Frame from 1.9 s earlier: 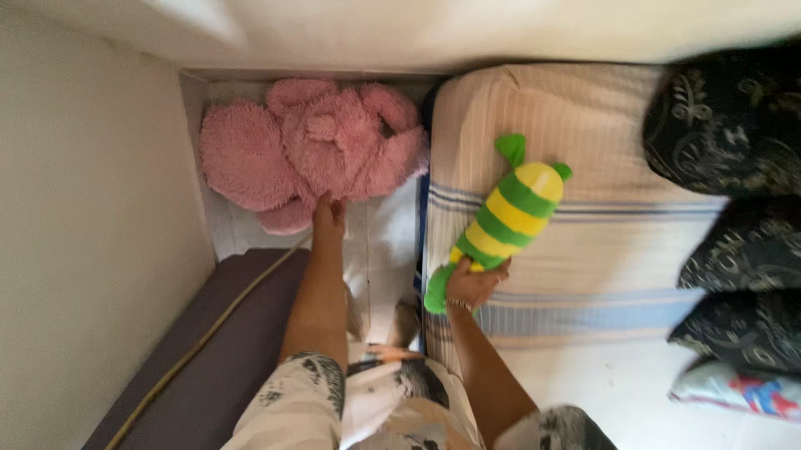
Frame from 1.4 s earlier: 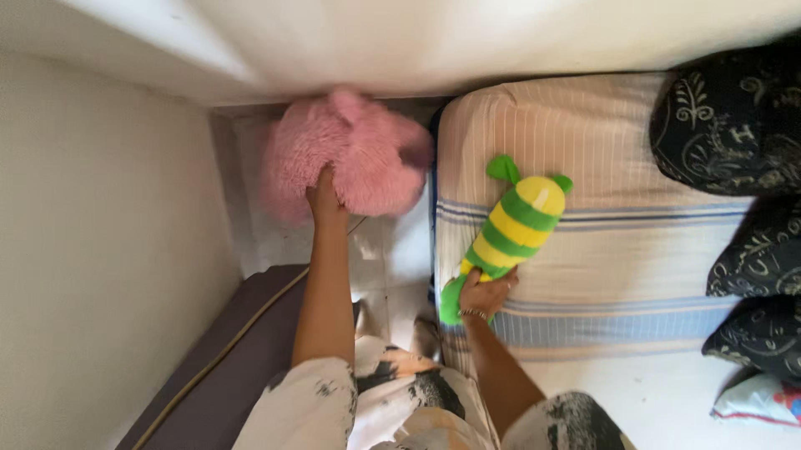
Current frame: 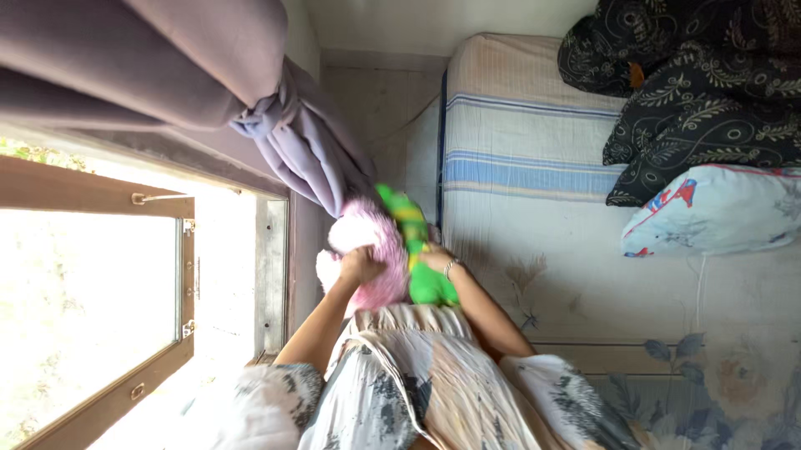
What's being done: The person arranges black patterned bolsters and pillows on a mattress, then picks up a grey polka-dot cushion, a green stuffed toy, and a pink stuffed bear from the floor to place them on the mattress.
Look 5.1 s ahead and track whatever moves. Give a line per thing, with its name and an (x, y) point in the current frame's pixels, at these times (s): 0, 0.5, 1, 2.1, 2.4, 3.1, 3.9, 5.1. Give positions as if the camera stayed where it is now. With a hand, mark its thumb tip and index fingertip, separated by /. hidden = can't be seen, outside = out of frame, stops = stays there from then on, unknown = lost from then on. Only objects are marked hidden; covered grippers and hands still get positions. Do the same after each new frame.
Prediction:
pink stuffed bear: (365, 250) (361, 247) (371, 322) (511, 448) outside outside outside outside
green and yellow striped stuffed toy: (414, 244) (509, 159) (426, 316) outside outside outside outside outside
left hand: (386, 265)/(374, 251) (380, 287)/(380, 284) (364, 333)/(374, 324) outside outside outside outside outside
right hand: (414, 253)/(414, 241) (518, 194)/(542, 161) (428, 308)/(424, 291) outside outside outside outside outside

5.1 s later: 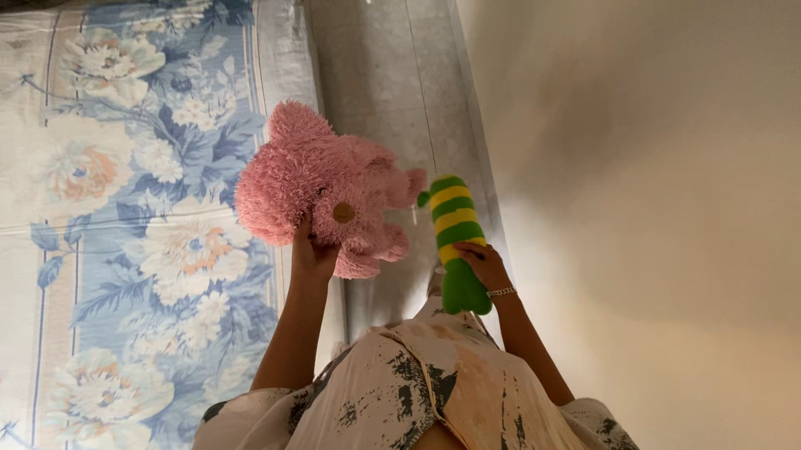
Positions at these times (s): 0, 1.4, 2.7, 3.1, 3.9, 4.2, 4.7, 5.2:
pink stuffed bear: (323, 194) outside outside outside outside outside outside outside
green and yellow striped stuffed toy: (458, 238) outside outside outside outside outside outside outside
left hand: (306, 211)/(318, 201) outside outside outside outside outside outside outside
right hand: (462, 252)/(457, 246) outside outside outside outside outside outside outside

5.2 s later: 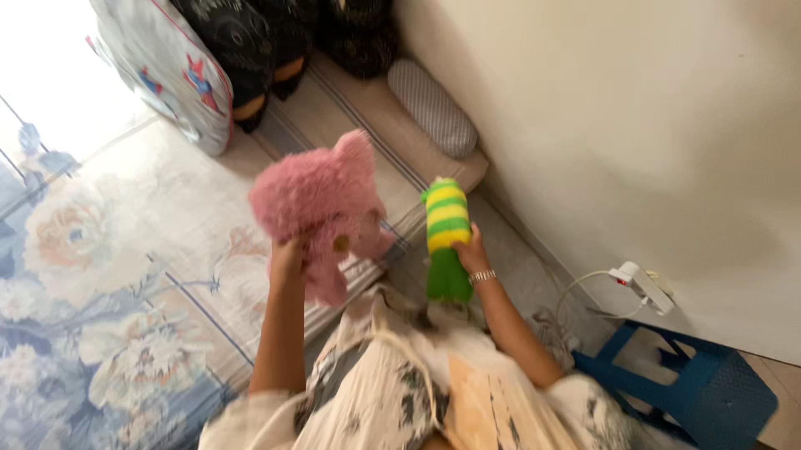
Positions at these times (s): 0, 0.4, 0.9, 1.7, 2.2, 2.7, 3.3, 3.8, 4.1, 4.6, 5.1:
pink stuffed bear: (323, 210) (338, 183) (337, 176) (368, 114) (401, 69) (404, 86) stops
green and yellow striped stuffed toy: (447, 235) (428, 188) (406, 169) (417, 189) (421, 216) (395, 137) (344, 123) (345, 144) (320, 170) (327, 124) (329, 112)
grey polka-dot cushion: (432, 109) (432, 109) (424, 89) (451, 119) (451, 119) (451, 119) (453, 149) (433, 187) (385, 145) (363, 111) (356, 106)
left hand: (313, 227)/(294, 206) (321, 191)/(310, 176) (318, 162)/(306, 152) (356, 74)/(347, 60) (395, 28)/(383, 9) (383, 108)/(353, 103) (366, 146)/(342, 145) (368, 163)/(342, 168) (345, 182)/(318, 193) (352, 146)/(328, 150) (358, 139)/(333, 144)
right hand: (456, 239)/(470, 222) (434, 195)/(449, 181) (439, 137)/(457, 118) (420, 180)/(432, 169) (424, 218)/(422, 213) (412, 168)/(412, 160) (457, 162)/(473, 148) (453, 198)/(453, 201) (419, 144)/(421, 147) (396, 151)/(380, 127) (389, 126)/(387, 110)

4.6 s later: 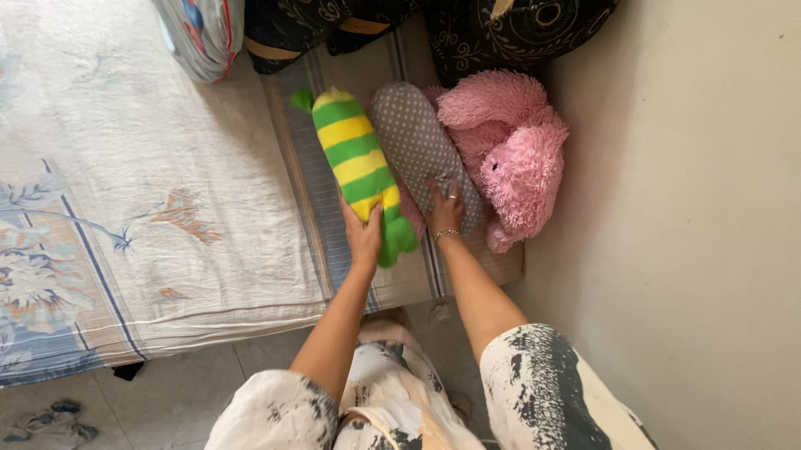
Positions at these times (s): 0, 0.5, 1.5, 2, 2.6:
green and yellow striped stuffed toy: (359, 169) (370, 167) (451, 162) (441, 183) (441, 183)
grey polka-dot cushion: (423, 155) (418, 139) (404, 160) stops
left hand: (378, 207)/(345, 189) (389, 214)/(353, 194) (364, 301)/(356, 290) (264, 347)/(252, 325) outside
right hand: (432, 213)/(432, 176) (444, 178)/(454, 158) (448, 238)/(481, 201) (393, 310)/(402, 277) outside

